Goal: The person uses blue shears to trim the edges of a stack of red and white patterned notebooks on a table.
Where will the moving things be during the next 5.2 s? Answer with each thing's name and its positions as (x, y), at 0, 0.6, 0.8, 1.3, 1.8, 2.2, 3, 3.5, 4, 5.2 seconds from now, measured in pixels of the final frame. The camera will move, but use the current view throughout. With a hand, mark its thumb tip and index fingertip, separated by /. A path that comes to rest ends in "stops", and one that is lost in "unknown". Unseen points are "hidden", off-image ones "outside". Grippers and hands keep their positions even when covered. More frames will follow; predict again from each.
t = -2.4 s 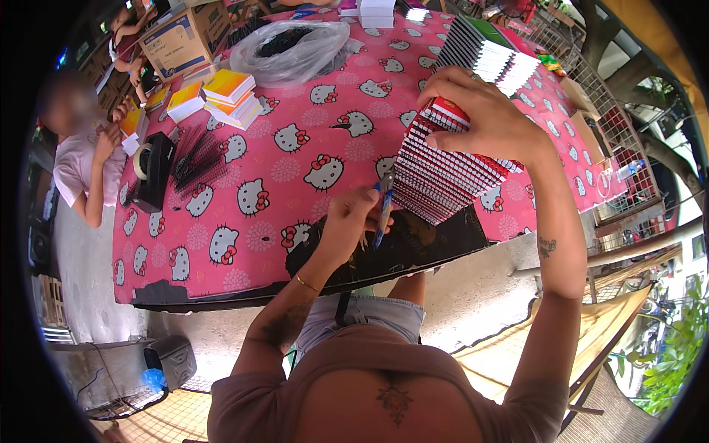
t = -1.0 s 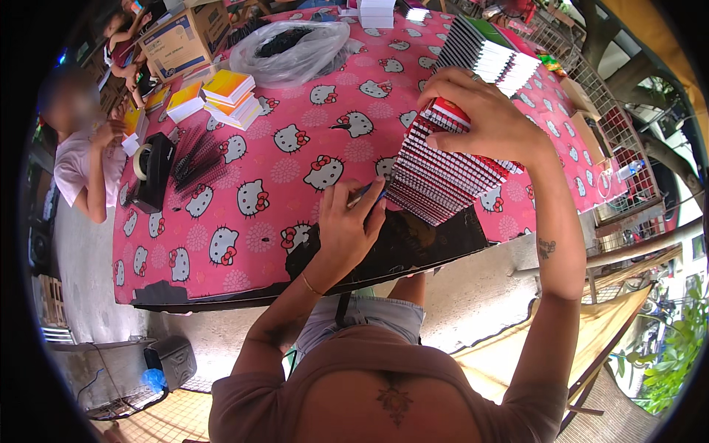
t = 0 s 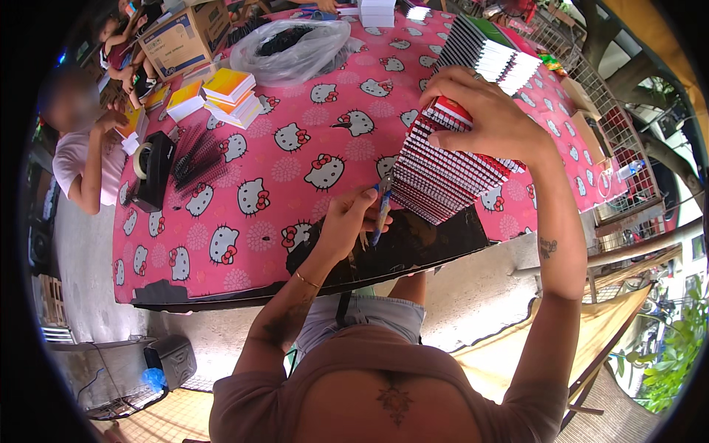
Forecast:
blue-handled shears: (384, 199) (375, 200) (388, 207) (386, 208) (386, 209) (381, 212) (373, 209) stops
left hand: (374, 193)/(385, 196) (379, 199)/(373, 192) (375, 198)/(387, 198) (375, 198)/(385, 207) (375, 202)/(387, 203) (373, 202)/(382, 210) (373, 209)/(377, 208) (373, 208)/(377, 214) (368, 208)/(376, 208) (363, 205)/(373, 203)

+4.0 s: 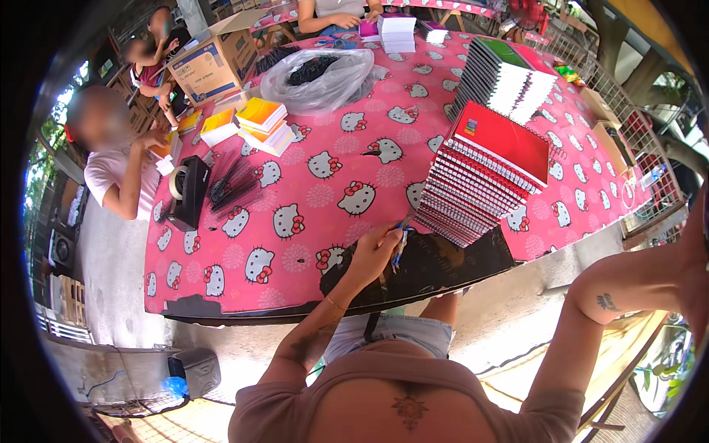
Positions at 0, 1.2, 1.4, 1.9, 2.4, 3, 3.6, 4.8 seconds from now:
right hand: (560, 308)/(554, 228) (567, 307)/(568, 218) (576, 301)/(576, 204) (567, 131)/(539, 34) (476, 156)/(462, 103) (474, 157)/(464, 104) (475, 154)/(462, 104) (475, 151)/(462, 103)

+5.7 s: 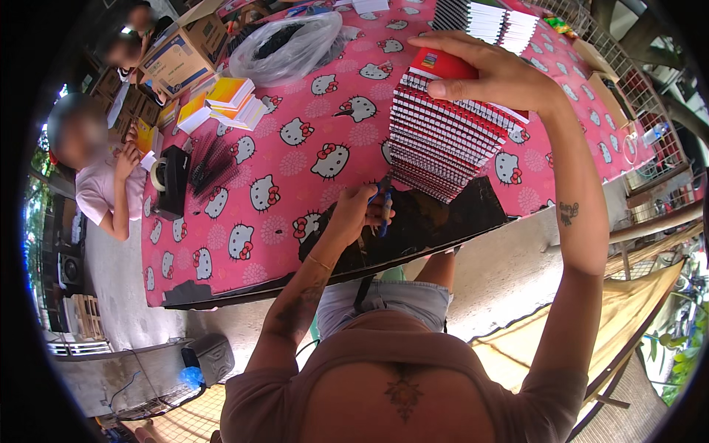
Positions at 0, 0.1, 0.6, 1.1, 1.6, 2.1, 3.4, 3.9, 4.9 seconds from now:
blue-handled shears: (384, 199) (383, 199) (385, 188) (381, 200) (378, 204) (376, 201) (301, 173) (301, 173) (363, 132)
stack of red spiral notebooks: (452, 127) (452, 127) (452, 127) (452, 127) (452, 127) (452, 127) (443, 118) (437, 110) (437, 110)
left hand: (375, 186)/(382, 191) (374, 186)/(381, 193) (388, 193)/(382, 190) (374, 186)/(381, 196) (374, 189)/(380, 198) (377, 189)/(377, 199) (398, 118)/(416, 123) (364, 132)/(358, 128) (350, 120)/(378, 107)
right hand: (433, 91)/(420, 43) (434, 92)/(420, 43) (434, 92)/(419, 44) (434, 92)/(419, 43) (433, 92)/(419, 43) (431, 92)/(419, 44) (456, 198)/(432, 193) (431, 189)/(417, 179) (398, 81)/(398, 56)

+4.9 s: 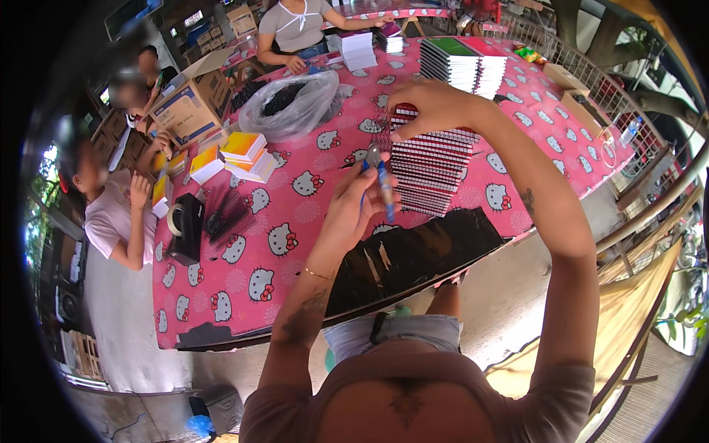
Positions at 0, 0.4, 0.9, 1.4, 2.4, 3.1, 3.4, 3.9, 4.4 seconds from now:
blue-handled shears: (379, 176) (403, 150) (399, 154) (398, 157) (404, 161) (398, 162) (397, 167) (397, 169) (398, 175)
left hand: (366, 167)/(385, 157) (389, 138)/(408, 140) (392, 141)/(408, 143) (388, 145)/(403, 147) (396, 150)/(410, 153) (390, 152)/(404, 154) (392, 153)/(405, 157) (391, 157)/(403, 159) (391, 166)/(404, 167)
right hand: (400, 133)/(397, 112) (379, 116)/(377, 108) (376, 112)/(378, 102) (376, 123)/(373, 114) (376, 128)/(392, 116) (366, 121)/(376, 112) (381, 126)/(386, 120) (379, 137)/(387, 127) (374, 148)/(381, 134)

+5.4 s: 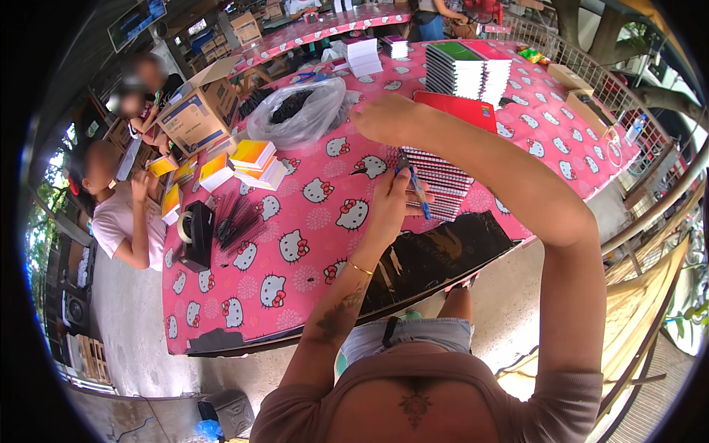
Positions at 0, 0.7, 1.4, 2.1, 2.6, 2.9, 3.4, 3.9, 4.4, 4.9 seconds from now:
blue-handled shears: (411, 178) (408, 184) (407, 191) (409, 194) (406, 199) (408, 198) (411, 205) stops
left hand: (403, 171)/(414, 173) (402, 176)/(411, 179) (404, 181)/(412, 183) (403, 184)/(411, 186) (400, 191)/(410, 192) (401, 187)/(410, 190) (405, 194)/(412, 196) (402, 189)/(409, 194) (404, 191)/(411, 195) (404, 198)/(411, 200)
right hand: (370, 140)/(370, 124) (392, 162)/(386, 148) (390, 161)/(388, 157) (385, 165)/(381, 159) (381, 164)/(377, 161) (388, 168)/(381, 163) (386, 171)/(378, 165) (390, 174)/(385, 170) stops

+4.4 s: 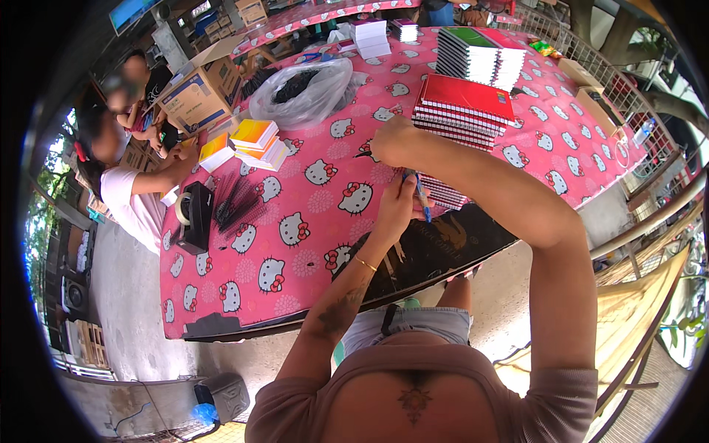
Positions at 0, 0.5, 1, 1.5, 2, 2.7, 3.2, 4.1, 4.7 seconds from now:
blue-handled shears: (418, 188) (418, 193) (418, 197) (420, 203) (418, 202) (413, 204) (413, 207) stops
left hand: (413, 176)/(419, 180) (412, 183)/(419, 185) (413, 186)/(421, 191) (416, 191)/(423, 197) (414, 191)/(421, 196) (408, 194)/(417, 201) stops
right hand: (397, 161)/(392, 157) (395, 159)/(394, 157) (393, 166)/(388, 162) (397, 168)/(390, 163) (399, 168)/(394, 165) (396, 177)/(389, 171) (395, 176)/(391, 173) (389, 178)/(387, 176) (396, 182)/(391, 176)

